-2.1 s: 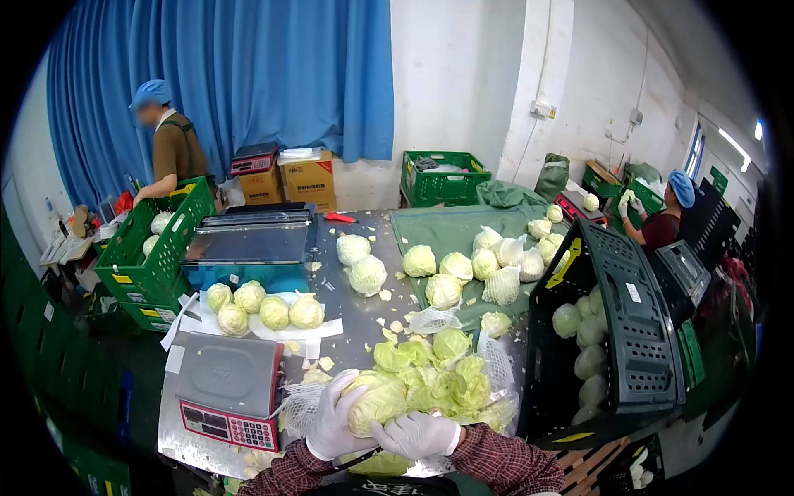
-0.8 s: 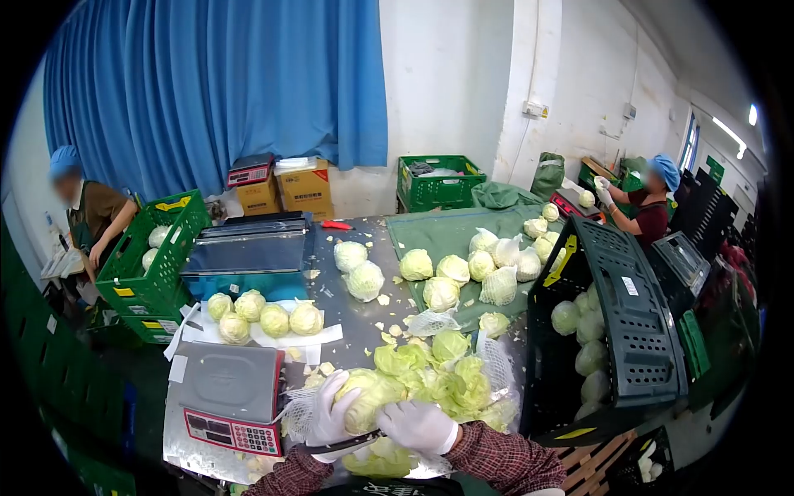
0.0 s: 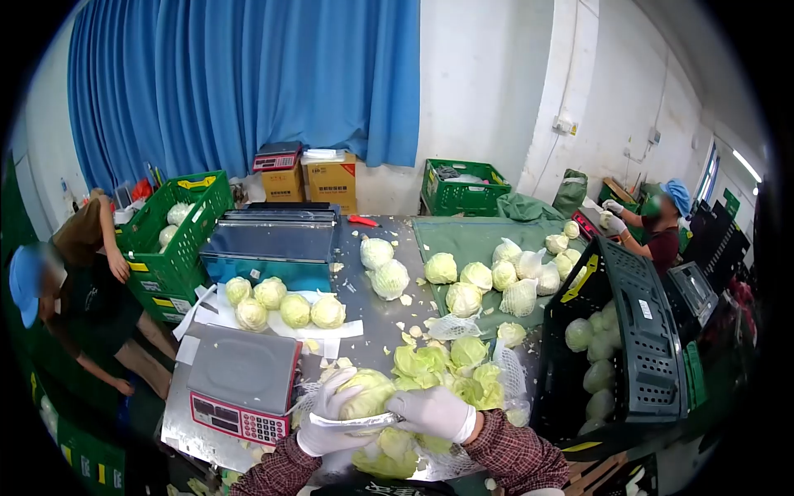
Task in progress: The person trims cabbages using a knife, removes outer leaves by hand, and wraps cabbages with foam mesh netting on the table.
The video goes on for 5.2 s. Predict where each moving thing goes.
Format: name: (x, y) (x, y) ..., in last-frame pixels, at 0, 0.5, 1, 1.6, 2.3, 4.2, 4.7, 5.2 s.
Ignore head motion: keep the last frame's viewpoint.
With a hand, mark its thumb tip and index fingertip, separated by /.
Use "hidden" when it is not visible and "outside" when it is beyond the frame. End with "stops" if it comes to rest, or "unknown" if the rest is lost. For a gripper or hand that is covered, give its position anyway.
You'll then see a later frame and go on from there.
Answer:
small pale green cabbage: (366, 397) (368, 408) (345, 403) (249, 355) (256, 354) hidden (462, 255) (462, 255)
curved knife: (360, 422) (445, 404) (354, 419) (431, 403) (431, 399) hidden hidden (544, 398)
left hand: (377, 429)/(360, 387) (379, 438)/(350, 383) (322, 421)/(340, 383) (269, 365)/(226, 349) (249, 353)/(213, 355) unknown
right hand: (393, 423)/(392, 413) (424, 399)/(428, 402) (362, 429)/(368, 394) (425, 429)/(432, 421) (434, 426)/(439, 417) unknown

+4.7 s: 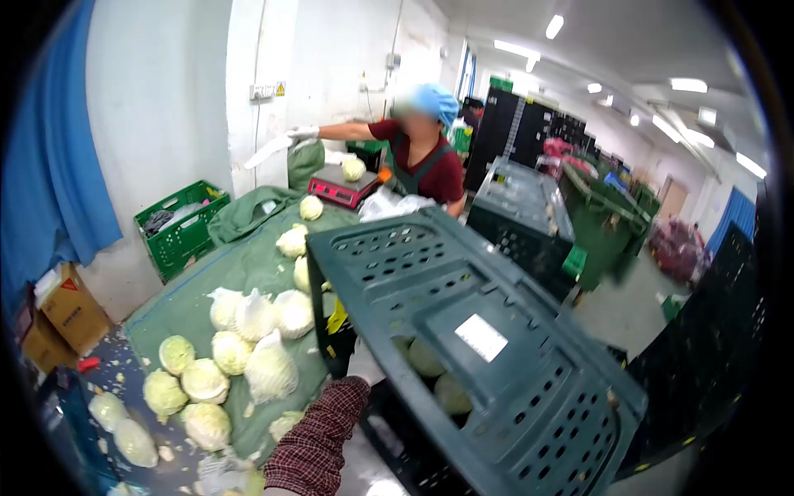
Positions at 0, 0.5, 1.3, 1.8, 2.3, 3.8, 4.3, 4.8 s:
leafy green cabbage: hidden (353, 431) hidden hidden hidden outside outside hidden

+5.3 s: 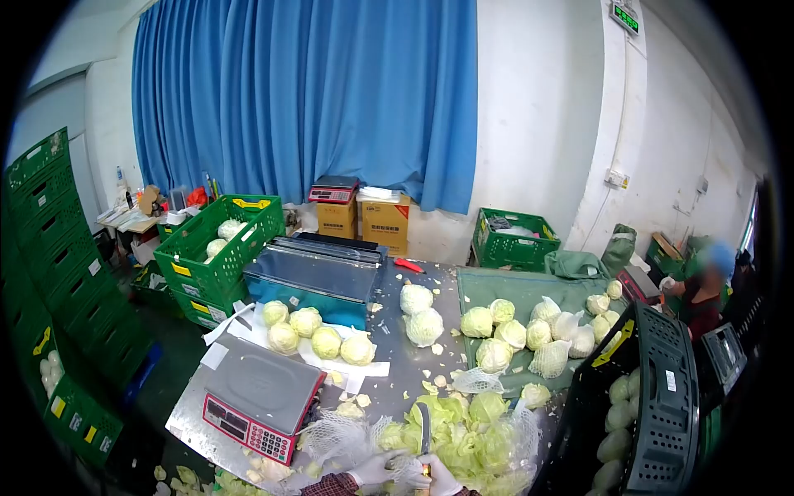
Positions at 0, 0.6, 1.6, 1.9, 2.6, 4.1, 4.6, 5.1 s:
curved knife: (426, 440) hidden (459, 458) (439, 468) hidden (465, 435) (460, 480) (471, 451)
leafy green cabbage: (403, 472) (362, 459) (428, 452) (425, 461) (419, 467) (396, 443) (419, 461) (433, 456)
white foam mesh sleeve: (404, 471) (445, 462) (430, 422) stops
left hand: (404, 474)/(406, 449) (356, 441)/(376, 430) (434, 476)/(416, 428) (431, 481)/(416, 443) (424, 487)/(408, 449) (378, 440)/(395, 429) (424, 483)/(409, 441) (436, 481)/(420, 439)
right hand: (421, 456)/(426, 468) (492, 448)/(485, 449) (452, 462)/(454, 456) (447, 486)/(453, 480) (463, 454)/(468, 461) (455, 468)/(450, 461) (447, 477)/(452, 466) (456, 470)/(452, 454)

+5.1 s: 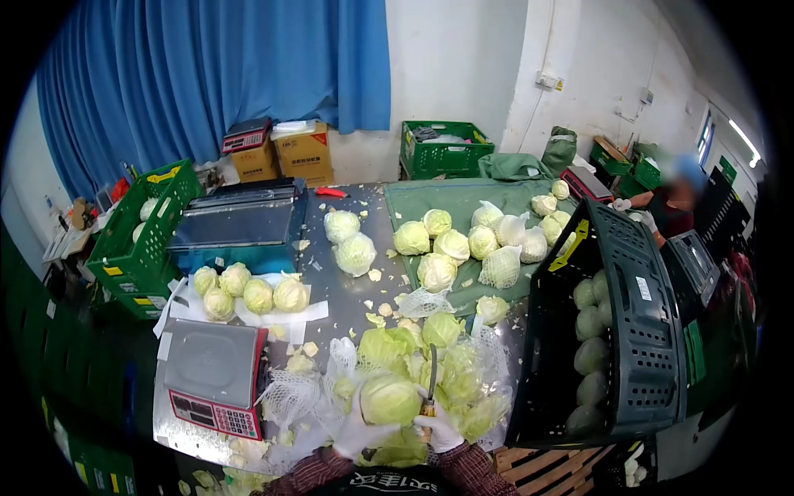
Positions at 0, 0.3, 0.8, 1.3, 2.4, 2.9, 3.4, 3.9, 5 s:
curved knife: (431, 387) (417, 421) hidden hidden (447, 360) (412, 377) (395, 416) (407, 383) (401, 378)
leafy green cabbage: (390, 401) (387, 407) (386, 406) (387, 406) (352, 398) (394, 410) (393, 406) (392, 408) (381, 403)
left hand: (398, 431)/(371, 384) (401, 427)/(367, 388) (396, 426)/(369, 389) (395, 425)/(368, 389) (339, 417)/(351, 387) (404, 440)/(377, 384) (400, 428)/(375, 388) (399, 429)/(370, 389) (379, 421)/(385, 396)
right hand: (419, 413)/(412, 393) (413, 429)/(422, 409) (396, 433)/(410, 408) (397, 432)/(410, 407) (441, 386)/(449, 367) (425, 393)/(406, 396) (405, 435)/(418, 411) (410, 413)/(431, 384) (394, 413)/(406, 387)

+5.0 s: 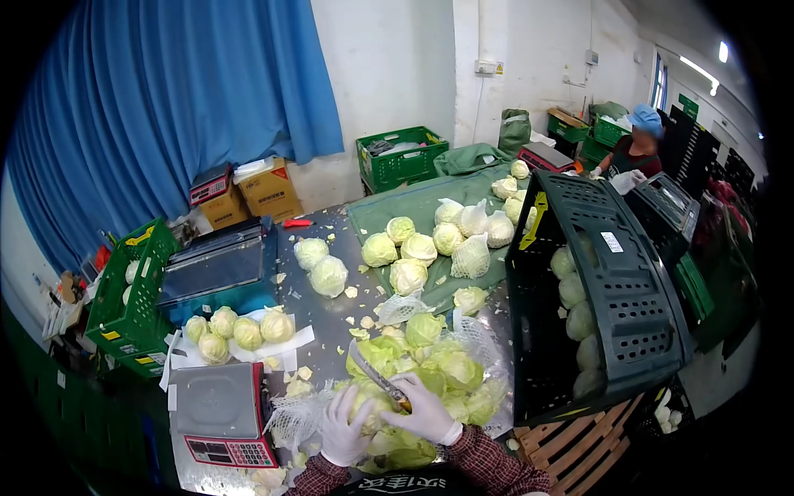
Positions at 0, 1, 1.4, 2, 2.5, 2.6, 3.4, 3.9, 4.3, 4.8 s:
curved knife: (381, 379) (406, 382) (399, 419) (402, 380) (423, 396) (409, 378) (392, 418) (407, 381) (431, 391) (406, 396)
leafy green cabbage: (368, 407) (386, 414) (392, 414) (391, 415) (363, 402) (380, 404) (393, 412) (388, 420) (386, 420) (375, 407)
left hand: (374, 425)/(369, 399) (399, 438)/(369, 391) (403, 434)/(373, 399) (402, 437)/(373, 403) (384, 427)/(332, 390) (391, 433)/(344, 388) (404, 428)/(376, 400) (403, 439)/(371, 402) (393, 445)/(369, 400) (364, 428)/(372, 398)
right hand: (381, 413)/(389, 387) (408, 406)/(412, 387) (412, 436)/(416, 413) (411, 400)/(424, 373) (406, 399)/(414, 379) (401, 406)/(404, 388) (406, 433)/(415, 408) (401, 407)/(421, 379) (413, 402)/(418, 374) (401, 407)/(409, 395)

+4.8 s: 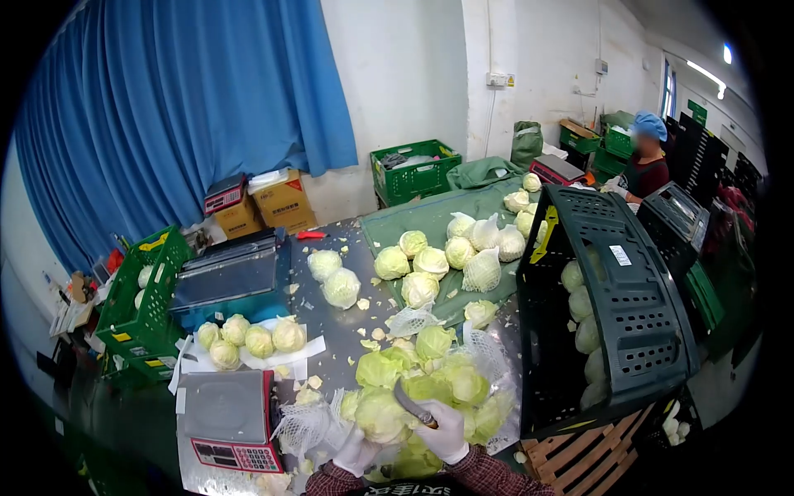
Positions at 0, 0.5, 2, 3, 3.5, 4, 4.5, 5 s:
curved knife: (413, 405) (377, 409) (429, 395) (413, 425) (407, 427) (415, 402) (432, 412) (404, 387)
leafy green cabbage: (382, 415) (375, 413) (356, 426) (405, 424) (406, 424) (394, 430) (368, 408) (381, 413)
left hand: (371, 435)/(380, 407) (380, 434)/(355, 399) (360, 433)/(360, 406) (417, 442)/(387, 409) (419, 444)/(389, 411) (406, 452)/(376, 408) (350, 420)/(360, 394) (391, 436)/(360, 393)
right hand: (408, 416)/(416, 405) (390, 431)/(404, 401) (406, 403)/(412, 397) (426, 446)/(431, 424) (428, 436)/(436, 414) (415, 426)/(427, 402) (408, 419)/(421, 390) (394, 432)/(410, 386)

